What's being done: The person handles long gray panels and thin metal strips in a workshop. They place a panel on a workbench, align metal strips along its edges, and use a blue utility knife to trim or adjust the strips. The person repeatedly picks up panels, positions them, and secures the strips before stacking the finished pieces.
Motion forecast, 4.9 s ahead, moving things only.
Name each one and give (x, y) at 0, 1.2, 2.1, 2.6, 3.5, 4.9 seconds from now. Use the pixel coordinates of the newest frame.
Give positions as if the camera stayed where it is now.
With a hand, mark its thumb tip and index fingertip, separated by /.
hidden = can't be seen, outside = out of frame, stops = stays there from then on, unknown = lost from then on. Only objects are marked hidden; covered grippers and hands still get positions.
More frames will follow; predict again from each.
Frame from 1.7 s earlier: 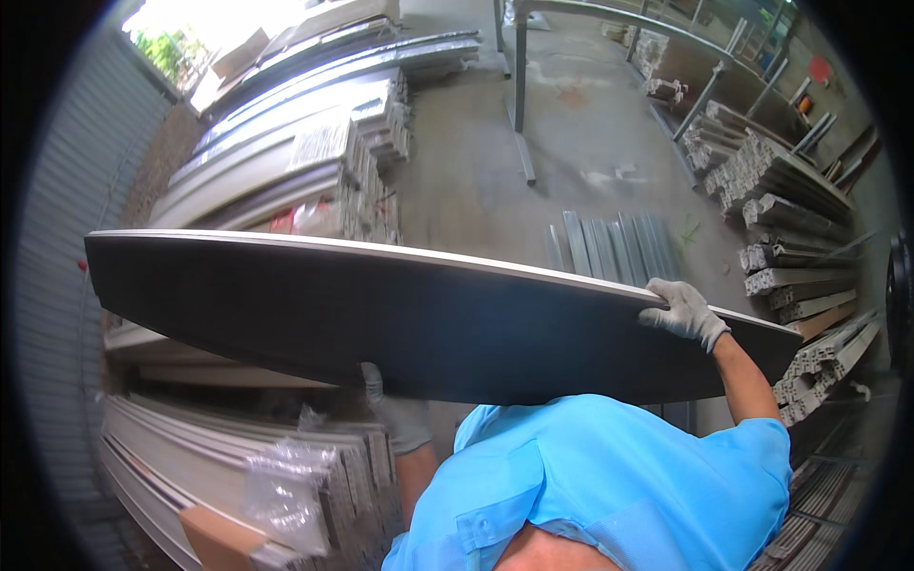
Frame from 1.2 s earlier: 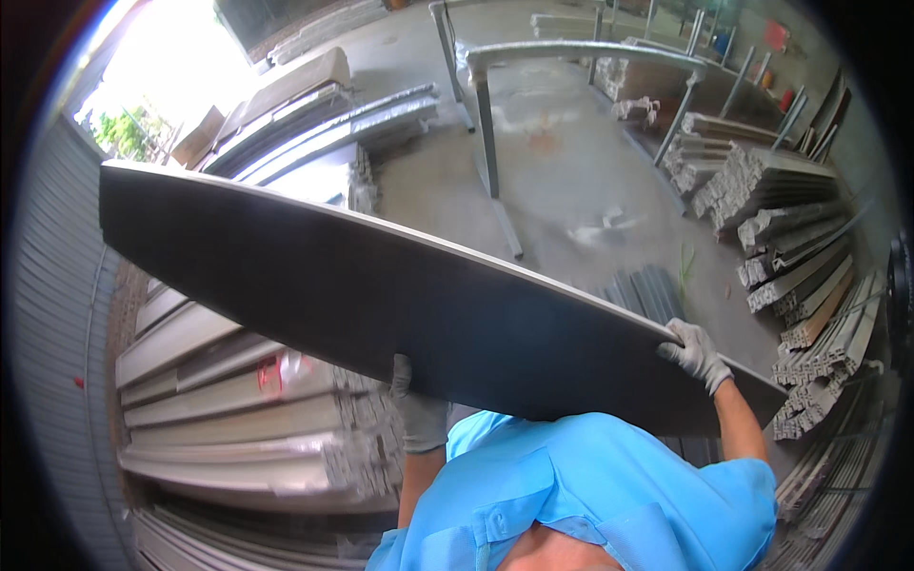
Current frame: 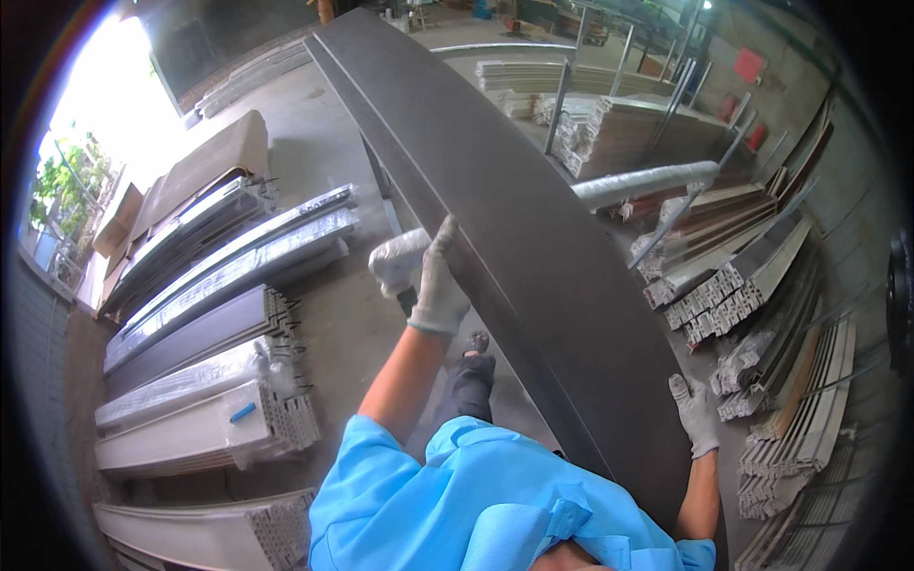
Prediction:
long dark gray panel: (528, 264) (514, 162) (609, 269) (609, 269) hidden hidden
left hand: (452, 221)/(472, 217) (448, 92)/(451, 99) (516, 131)/(510, 110) (675, 458)/(702, 455) outside outside
right hand: (673, 376)/(677, 390) (541, 125)/(557, 140) (710, 428)/(714, 442) outside outside unknown

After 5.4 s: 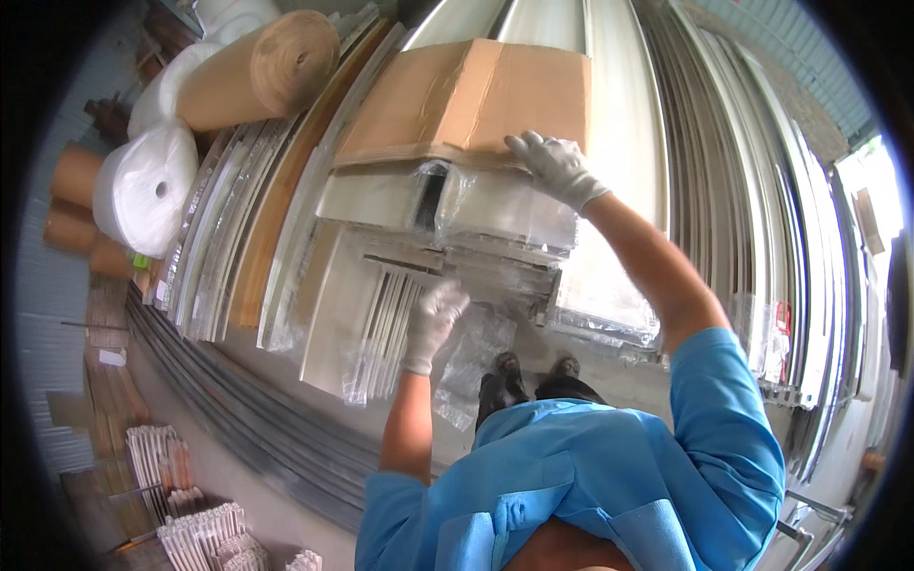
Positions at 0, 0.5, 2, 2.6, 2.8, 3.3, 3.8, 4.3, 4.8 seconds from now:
long dark gray panel with cream underside: (543, 26) (543, 26) (543, 26) (535, 96) (530, 105) (544, 119) (563, 251) (593, 304) (602, 357)
folded brown cardboard sheet: (468, 103) (638, 95) (665, 182) stops
clear plastic end wrap: (507, 211) (507, 211) (428, 139) (407, 155) stops
left hand: (465, 302)/(456, 288) (464, 255)/(448, 233) (461, 216)/(448, 198) (468, 197)/(445, 208) (467, 193)/(445, 207) (459, 285)/(442, 296) (487, 390)/(492, 386) (555, 331)/(547, 326) (558, 379)/(564, 381)
right hand: (523, 164)/(516, 139) (674, 172)/(674, 163) (629, 238)/(631, 231) (577, 224)/(594, 237) (573, 214)/(579, 241) (578, 311)/(580, 327) (582, 447)/(582, 447) (621, 449)/(620, 450) (586, 536)/(576, 540)

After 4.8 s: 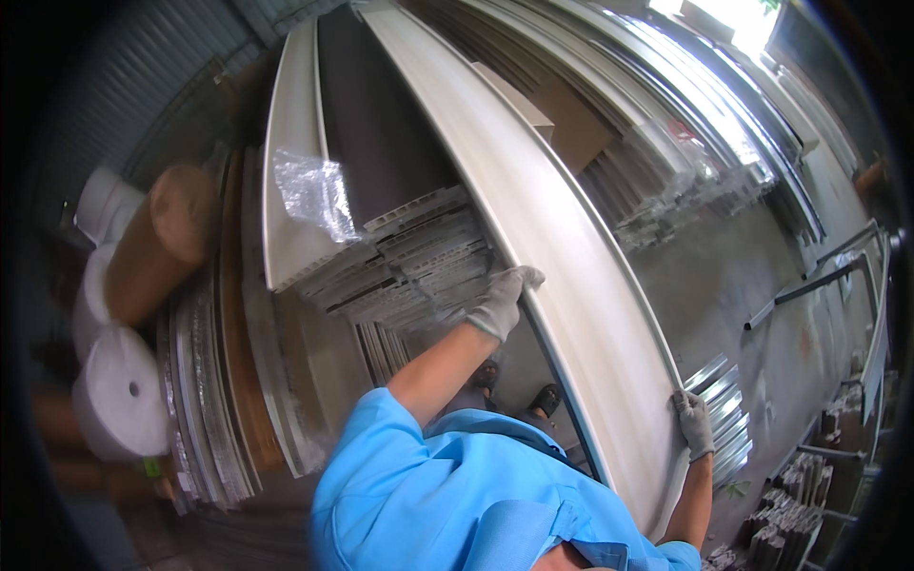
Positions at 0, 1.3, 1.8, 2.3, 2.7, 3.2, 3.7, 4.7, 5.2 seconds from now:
long dark gray panel with cream underside: (550, 236) (520, 121) (540, 150) (563, 138) (683, 234) (779, 292) (829, 274) (873, 274) (887, 282)
left hand: (532, 274)/(537, 274) (523, 154)/(530, 163) (499, 156)/(547, 157) (562, 203)/(588, 217) (656, 270)/(637, 288) (724, 290)/(724, 297) (785, 268)/(782, 271) (852, 276)/(847, 287) (872, 286)/(868, 295)
right hand: (677, 389)/(675, 403) (602, 256)/(589, 278) (644, 326)/(614, 338) (701, 390)/(722, 373) (720, 422)/(718, 433) (745, 438)/(735, 455) (786, 400)/(767, 423) (841, 359)/(830, 386) (863, 362)/(856, 387)

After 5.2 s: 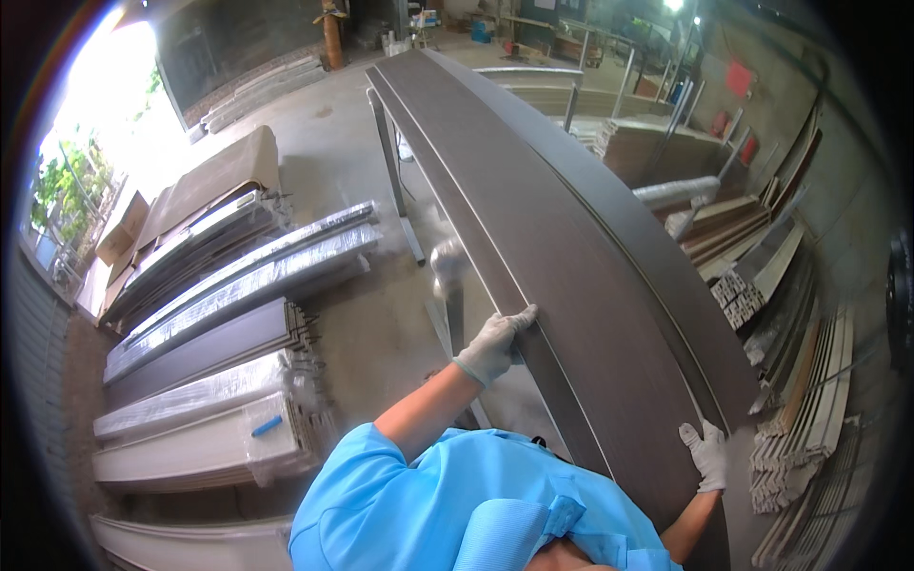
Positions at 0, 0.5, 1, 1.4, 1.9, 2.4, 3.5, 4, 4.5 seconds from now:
long dark gray panel with cream underside: (571, 285) (560, 226) (545, 218) (550, 227) (552, 223) (567, 213) (569, 223) (590, 228) (573, 200)
left hand: (534, 302)/(545, 314) (491, 186)/(503, 204) (492, 177)/(500, 190) (486, 175)/(494, 185) (490, 163)/(500, 175) (519, 151)/(527, 165) (500, 116)/(484, 128) (515, 224)/(514, 239) (429, 262)/(427, 268)
right hand: (680, 428)/(700, 422) (645, 295)/(673, 306) (629, 268)/(652, 277) (617, 251)/(638, 255) (628, 229)/(645, 230) (653, 215)/(672, 217) (636, 196)/(645, 208) (588, 152)/(605, 159) (584, 201)/(603, 194)

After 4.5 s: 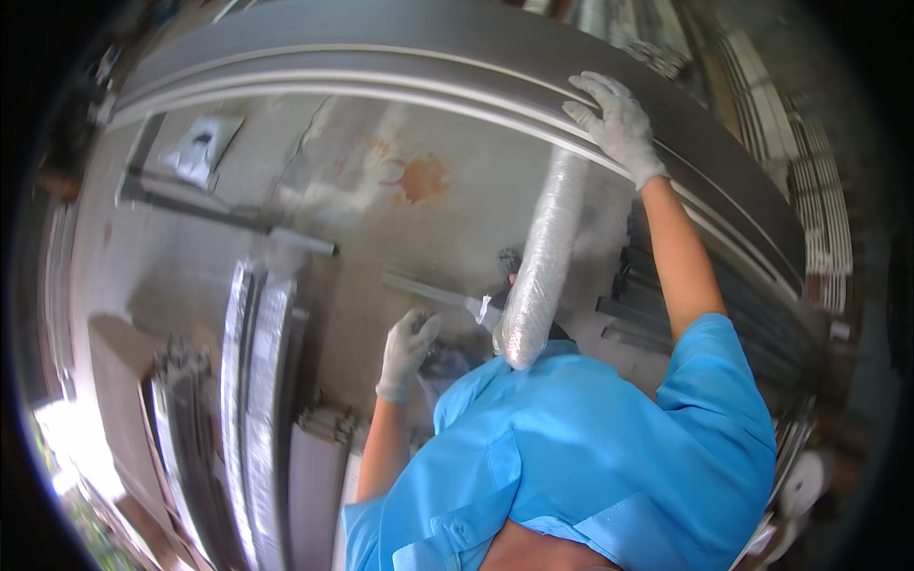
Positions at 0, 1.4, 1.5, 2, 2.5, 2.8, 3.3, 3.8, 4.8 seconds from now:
thin black flexible strip: (179, 186) (179, 186) (179, 186) (172, 206) (219, 205) (278, 218) (293, 206) (373, 249) (408, 369)
blue utility knife: (440, 519) (440, 519) (440, 519) (440, 519) (440, 519) (440, 519) (440, 519) (440, 519) (413, 496)
left hand: (439, 321)/(433, 320) (226, 204)/(214, 198) (197, 191)/(193, 180) (197, 197)/(196, 197) (195, 198)/(206, 194) (225, 195)/(247, 174) (228, 162)/(242, 163) (287, 122)/(300, 70) (419, 390)/(412, 381)
right hand: (568, 109)/(577, 81) (641, 259)/(626, 252) (587, 258)/(581, 257) (435, 361)/(444, 360) (267, 244)/(289, 195) (315, 308)/(335, 266) (310, 276)/(316, 258) (399, 378)/(417, 360) (427, 496)/(407, 494)

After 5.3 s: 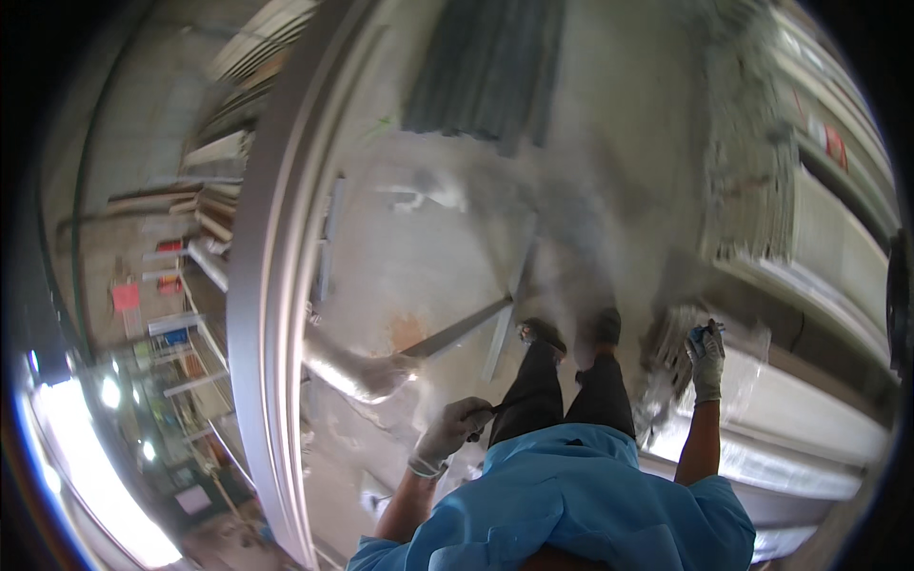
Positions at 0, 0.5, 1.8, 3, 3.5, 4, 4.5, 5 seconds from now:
thin black flexible strip: (493, 410) (320, 394) (331, 440) (315, 454) (247, 453) (206, 348) (294, 105) (307, 154)
blue utility knife: (704, 331) (593, 54) outside outside (285, 31) (186, 192) (321, 6) outside
left hand: (487, 414)/(490, 412) (322, 407)/(328, 402) (334, 370)/(329, 381) (312, 442)/(325, 426) (238, 385)/(236, 380) (269, 248)/(255, 235) (310, 120)/(299, 114) (333, 86)/(333, 82)
right hand: (706, 336)/(709, 321) (564, 39)/(601, 37) (371, 7)/outside outside (299, 49)/(312, 24) (242, 229)/(248, 203) (341, 31)/(341, 29) (374, 11)/(376, 7)

